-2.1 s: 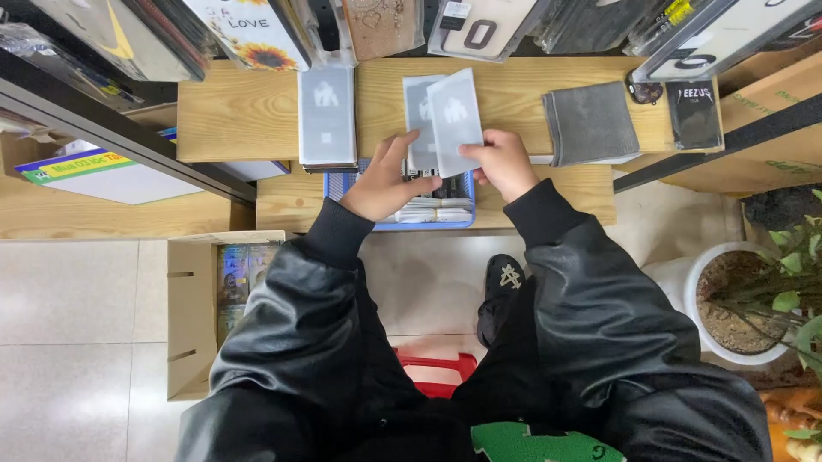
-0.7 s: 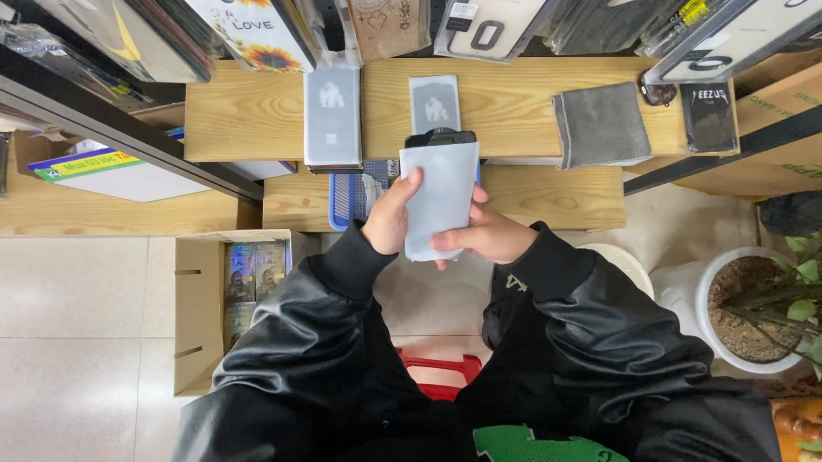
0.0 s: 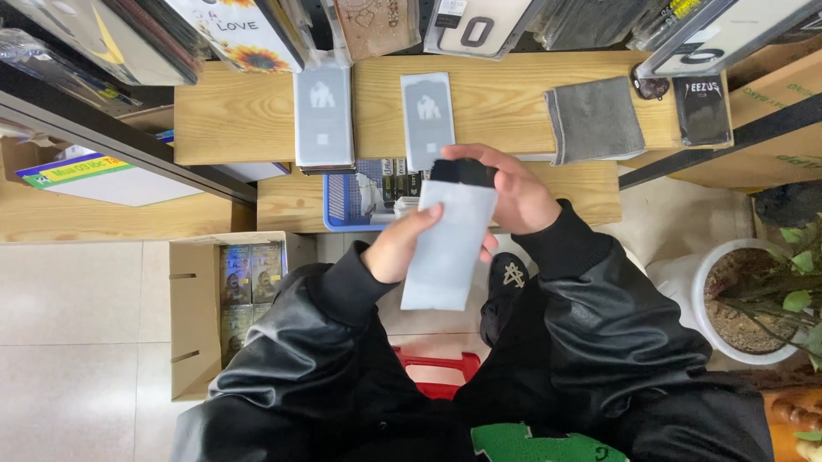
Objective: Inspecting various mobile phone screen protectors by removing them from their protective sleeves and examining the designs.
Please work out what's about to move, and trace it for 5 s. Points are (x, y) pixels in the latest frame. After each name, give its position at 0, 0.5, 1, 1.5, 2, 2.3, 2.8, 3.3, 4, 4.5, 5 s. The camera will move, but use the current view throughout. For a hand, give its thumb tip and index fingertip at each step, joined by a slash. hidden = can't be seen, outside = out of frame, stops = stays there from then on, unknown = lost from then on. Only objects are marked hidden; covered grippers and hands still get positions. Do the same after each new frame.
black screen protector with gorilla logo: (455, 218) (497, 201) (479, 206) (449, 250) (424, 227) (420, 226) (409, 217) (383, 199) (420, 232) (394, 204) (408, 220)
translucent white sleeve: (447, 245) (468, 284) (461, 285) (445, 262) (421, 237) (415, 233) (403, 223) (378, 208) (415, 236) (389, 215) (403, 227)
left hand: (450, 205)/(493, 221) (469, 254)/(519, 268) (444, 207)/(513, 239) (420, 189)/(485, 213) (385, 169)/(452, 172) (377, 169)/(450, 175) (364, 162)/(428, 155) (329, 151)/(386, 131) (383, 172)/(435, 165) (349, 157)/(404, 144) (369, 167)/(427, 156)
right hand: (498, 176)/(445, 149) (553, 138)/(494, 121) (536, 133)/(478, 128) (484, 162)/(445, 144) (465, 200)/(452, 139) (443, 224)/(431, 156) (424, 264)/(394, 201) (410, 328)/(366, 275) (441, 226)/(411, 169) (415, 322)/(371, 271) (424, 274)/(382, 227)

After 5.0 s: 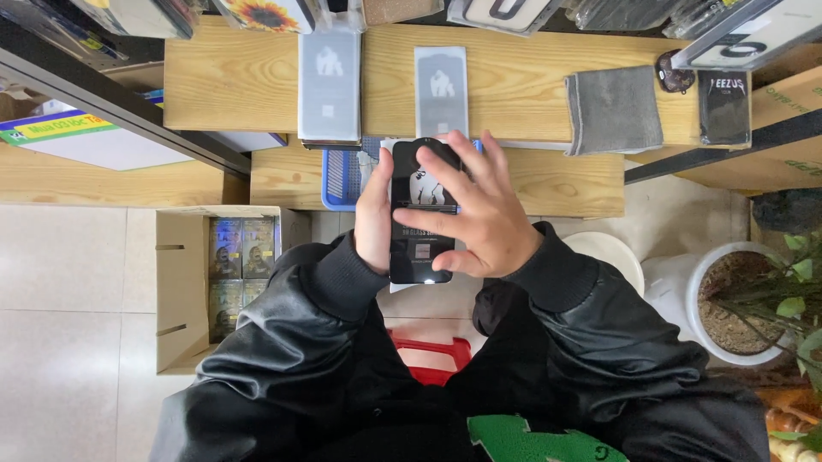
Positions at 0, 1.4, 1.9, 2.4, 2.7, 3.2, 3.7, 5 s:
black screen protector with gorilla logo: (424, 209) (419, 208) (438, 233) (438, 229) (434, 218) (430, 207) (431, 205) (367, 159)
translucent white sleeve: (417, 216) (415, 216) (429, 235) (429, 232) (428, 226) (420, 215) (420, 214) (362, 178)
left hand: (385, 149)/(448, 140) (378, 148)/(442, 153) (420, 179)/(429, 162) (413, 168)/(477, 184) (405, 166)/(465, 166) (389, 151)/(450, 151) (393, 143)/(450, 148) (302, 125)/(328, 86)
right hand: (440, 268)/(395, 214) (421, 299)/(378, 244) (456, 243)/(423, 174) (460, 225)/(440, 151) (468, 212)/(449, 137) (458, 203)/(459, 126) (456, 210)/(457, 128) (439, 300)/(396, 238)

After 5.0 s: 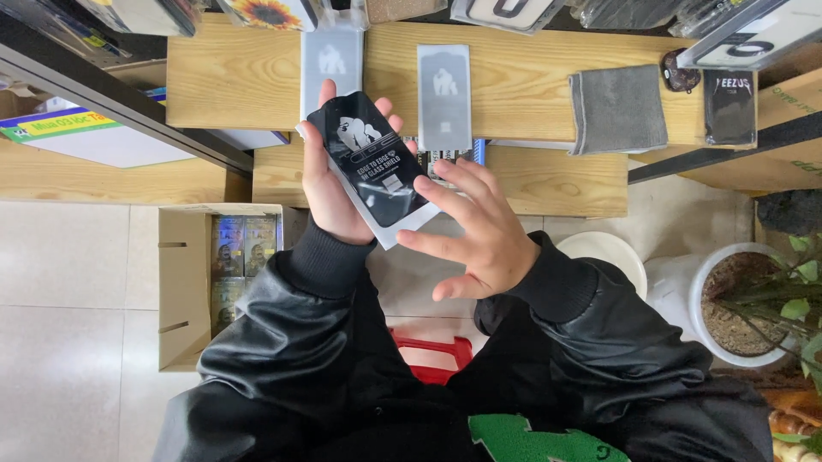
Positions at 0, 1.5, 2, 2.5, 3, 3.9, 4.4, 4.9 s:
black screen protector with gorilla logo: (369, 158) (391, 175) (413, 186) (452, 225) (448, 205) (505, 177) (510, 178) (515, 174)
translucent white sleeve: (363, 177) (387, 195) (383, 192) (431, 206) (433, 189) (415, 183) (417, 189) (429, 201)
left hand: (304, 124)/(330, 84) (333, 128)/(364, 96) (385, 148)/(393, 110) (471, 233)/(467, 143) (479, 217)/(453, 130) (417, 158)/(438, 139) (413, 150)/(428, 177) (433, 157)/(432, 194)
right hand: (441, 300)/(397, 238) (453, 302)/(412, 242) (454, 298)/(407, 240) (480, 250)/(445, 188) (470, 191)/(470, 120) (566, 134)/(474, 139) (574, 136)/(470, 154) (576, 134)/(489, 143)

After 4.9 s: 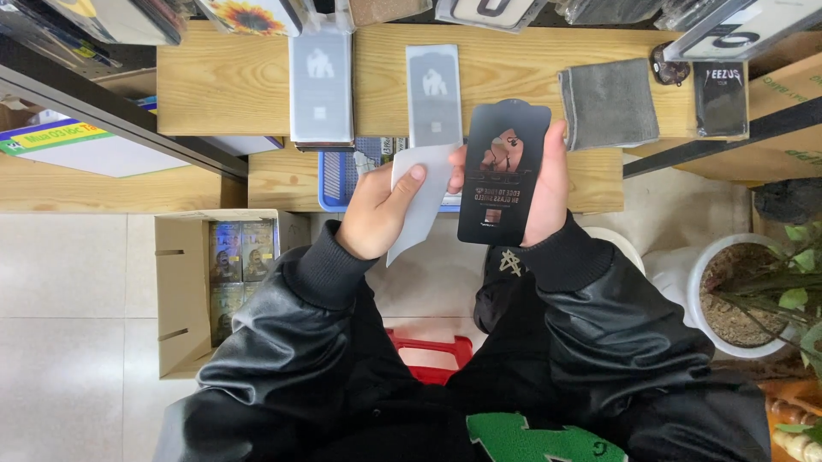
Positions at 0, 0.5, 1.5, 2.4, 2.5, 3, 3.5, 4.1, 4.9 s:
black screen protector with gorilla logo: (502, 172) (502, 171) (498, 176) (492, 172) (492, 171) (490, 175) (481, 153) (524, 140) (520, 141)
translucent white sleeve: (417, 201) (418, 209) (426, 212) (417, 202) (415, 202) (411, 201) (416, 186) (423, 167) (431, 176)
left hand: (420, 157)/(421, 194) (419, 168)/(419, 209) (427, 164)/(433, 207) (413, 164)/(406, 203) (409, 162)/(406, 197) (411, 162)/(410, 186) (411, 163)/(411, 169) (420, 168)/(410, 181) (422, 175)/(435, 163)
right hand: (561, 130)/(475, 141) (559, 124)/(474, 140) (551, 141)/(455, 163) (532, 116)/(458, 134) (532, 114)/(459, 133) (533, 144)/(463, 136) (444, 179)/(502, 101) (505, 162)/(576, 89) (590, 121)/(574, 97)

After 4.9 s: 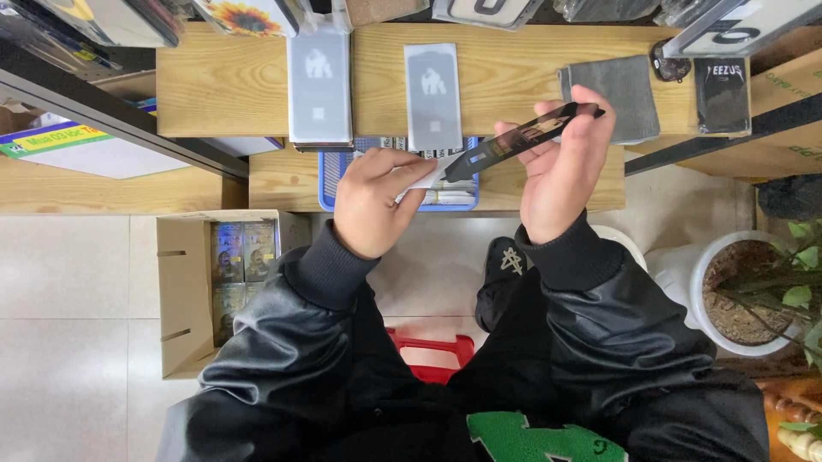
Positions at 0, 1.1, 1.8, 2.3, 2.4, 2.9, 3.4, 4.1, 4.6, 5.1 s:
black screen protector with gorilla logo: (518, 140) (429, 212) (400, 199) (437, 192) (448, 204) (446, 215) (398, 199) (409, 132) (318, 83) (318, 84)
translucent white sleeve: (429, 176) (429, 212) (400, 199) (437, 192) (448, 204) (446, 215) (398, 199) (409, 132) (318, 83) (318, 84)
left hand: (420, 175)/(433, 162) (437, 169)/(441, 174) (349, 121)/(381, 138) (422, 162)/(423, 170) (441, 172)/(432, 186) (454, 183)/(435, 204) (366, 135)/(379, 157) (404, 163)/(370, 106) (309, 109)/(315, 90) (331, 121)/(310, 90)
right hand: (587, 120)/(572, 95) (443, 186)/(444, 159) (401, 259)/(409, 272) (427, 199)/(418, 212) (446, 173)/(443, 203) (468, 154)/(472, 183) (427, 209)/(427, 227) (430, 182)/(430, 208) (422, 214)/(418, 223) (419, 220)/(414, 222)

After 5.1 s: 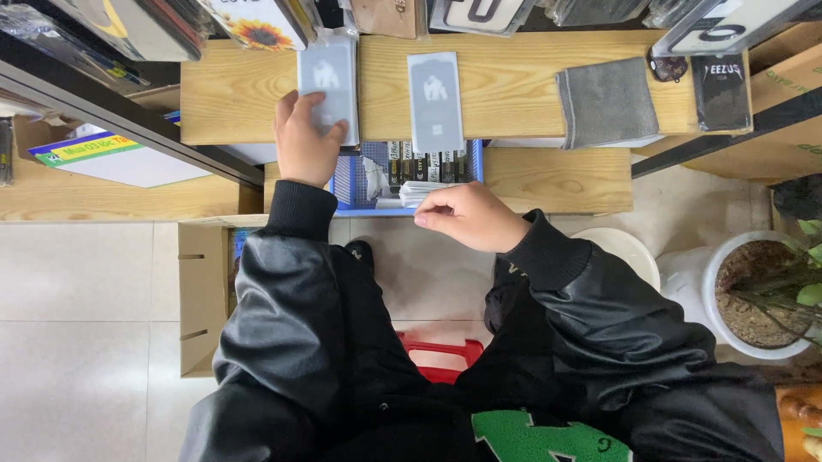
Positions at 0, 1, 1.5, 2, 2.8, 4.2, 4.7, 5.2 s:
black screen protector with gorilla logo: (435, 103) (435, 103) (436, 106) (450, 115) (409, 190) (459, 233) (487, 194) (492, 184)
translucent white sleeve: (435, 103) (435, 103) (436, 106) (450, 115) (409, 190) (449, 247) (459, 263) (452, 270)
left hand: (340, 127)/(320, 98) (407, 145)/(400, 114) (439, 162)/(431, 148) (415, 135)/(396, 116) (379, 142)/(468, 161) (448, 212)/(498, 239) (459, 224)/(510, 257) (447, 197)/(513, 230)
right hand: (421, 216)/(417, 219) (456, 136)/(468, 155) (449, 134)/(458, 146) (467, 144)/(473, 144) (416, 243)/(429, 263) (490, 176)/(493, 185) (541, 133)/(490, 119) (569, 112)/(502, 109)

